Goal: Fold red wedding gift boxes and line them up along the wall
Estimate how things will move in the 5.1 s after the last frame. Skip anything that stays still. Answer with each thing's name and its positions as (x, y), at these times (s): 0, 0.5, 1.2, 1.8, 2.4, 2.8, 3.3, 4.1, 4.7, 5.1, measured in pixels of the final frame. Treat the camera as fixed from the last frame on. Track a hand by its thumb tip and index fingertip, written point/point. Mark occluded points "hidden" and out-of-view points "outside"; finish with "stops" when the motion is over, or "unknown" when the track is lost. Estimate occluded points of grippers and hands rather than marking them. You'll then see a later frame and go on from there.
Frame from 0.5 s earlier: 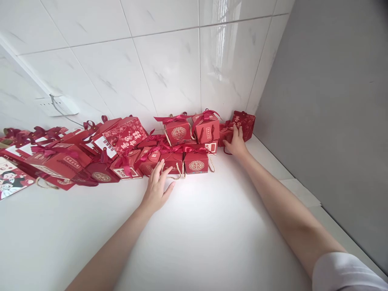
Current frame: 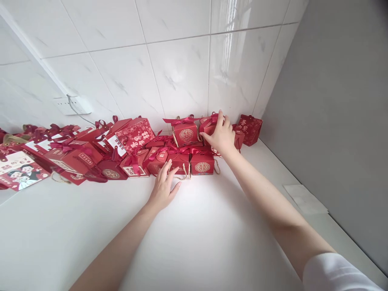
red gift box with ribbon bow and large characters: (211, 131) (209, 158) (192, 199) (190, 200) (191, 200) (191, 201) (191, 205) (194, 205) (195, 205) (196, 208)
left hand: (179, 182)/(179, 168) (170, 173)/(172, 166) (178, 190)/(178, 185) (177, 207)/(177, 206) (180, 204)/(176, 218) (177, 201)/(160, 209) (179, 214)/(173, 225) (179, 209)/(179, 221) (180, 209)/(176, 220) (180, 214)/(174, 224)
right hand: (203, 133)/(220, 113) (219, 173)/(215, 125) (205, 183)/(196, 180) (194, 196)/(189, 193) (192, 180)/(197, 188) (192, 190)/(200, 195) (193, 193)/(203, 198) (197, 195)/(208, 201) (198, 194)/(209, 199) (201, 199)/(214, 199)

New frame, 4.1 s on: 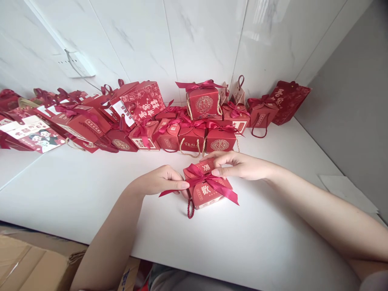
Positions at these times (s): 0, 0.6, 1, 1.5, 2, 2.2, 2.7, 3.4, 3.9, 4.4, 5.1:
left hand: (189, 187)/(189, 197) (190, 187)/(185, 197) (191, 191)/(183, 200) (179, 220)/(173, 217) (187, 163)/(185, 162) (207, 175)/(206, 175) (208, 180)/(206, 181) (208, 186)/(207, 175) (200, 186)/(198, 172) (201, 189)/(190, 182) (197, 194)/(197, 170)
right hand: (213, 174)/(225, 182) (214, 173)/(226, 180) (216, 179)/(232, 180) (216, 161)/(209, 172) (215, 174)/(228, 177) (216, 173)/(226, 177) (216, 175)/(228, 177) (217, 160)/(223, 174) (219, 162)/(219, 161) (220, 175)/(228, 177) (218, 176)/(226, 184)

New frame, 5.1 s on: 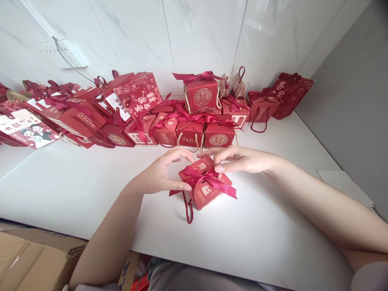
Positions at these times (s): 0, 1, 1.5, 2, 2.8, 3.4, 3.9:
red gift box with ribbon bow and large characters: (205, 182) (203, 182) (202, 174) (203, 174) (204, 176) (206, 177) (206, 179)
left hand: (194, 190)/(194, 166) (194, 175)/(182, 182) (186, 159)/(176, 169) (188, 170)/(176, 177) (187, 180)/(178, 190) (173, 205)/(163, 203) (206, 171)/(206, 170)
right hand: (216, 172)/(224, 179) (213, 175)/(225, 181) (213, 166)/(226, 174) (214, 168)/(223, 177) (214, 165)/(218, 175) (212, 159)/(227, 166) (212, 167)/(223, 172)

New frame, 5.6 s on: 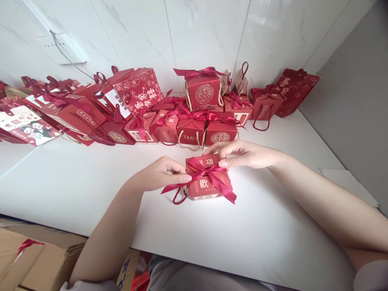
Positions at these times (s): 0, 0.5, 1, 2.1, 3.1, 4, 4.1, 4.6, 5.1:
red gift box with ribbon bow and large characters: (207, 177) (208, 178) (208, 178) (209, 178) (199, 176) (198, 181) stops
left hand: (193, 179)/(184, 190) (192, 192)/(182, 197) (185, 211)/(184, 211) (193, 177)/(190, 174) (192, 162)/(184, 172) (187, 156)/(188, 174) (188, 156)/(188, 173) (190, 165)/(181, 177) (194, 163)/(190, 176)
right hand: (220, 166)/(229, 172) (219, 166)/(231, 170) (218, 153)/(212, 162) unknown

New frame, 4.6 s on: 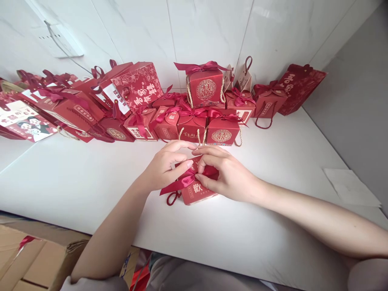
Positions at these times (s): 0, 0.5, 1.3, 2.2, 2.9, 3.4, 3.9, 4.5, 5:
red gift box with ribbon bow and large characters: (198, 181) (199, 181) (201, 179) (200, 183) (202, 184) stops
left hand: (191, 163)/(181, 175) (194, 161)/(191, 174) (180, 179)/(168, 186) (179, 202)/(168, 202) (187, 193)/(176, 203) (176, 216)/(167, 212) (198, 168)/(198, 169) (197, 183)/(201, 184) (195, 174)/(195, 175)
right hand: (199, 176)/(202, 177) (199, 175)/(204, 177) (217, 178)/(225, 178) (208, 169)/(224, 175) (204, 170)/(216, 177) (205, 166)/(217, 176) (209, 170)/(224, 178) (212, 176)/(225, 179) (212, 162)/(213, 177)

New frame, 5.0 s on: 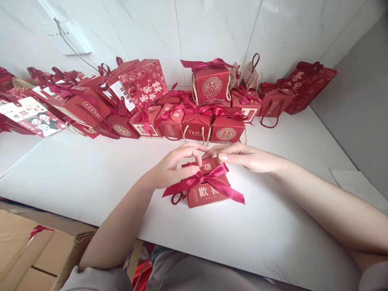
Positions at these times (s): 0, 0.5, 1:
red gift box with ribbon bow and large characters: (207, 183) (205, 180) (205, 175)
left hand: (200, 170)/(199, 172) (197, 170)/(183, 176) (195, 186)/(188, 173)

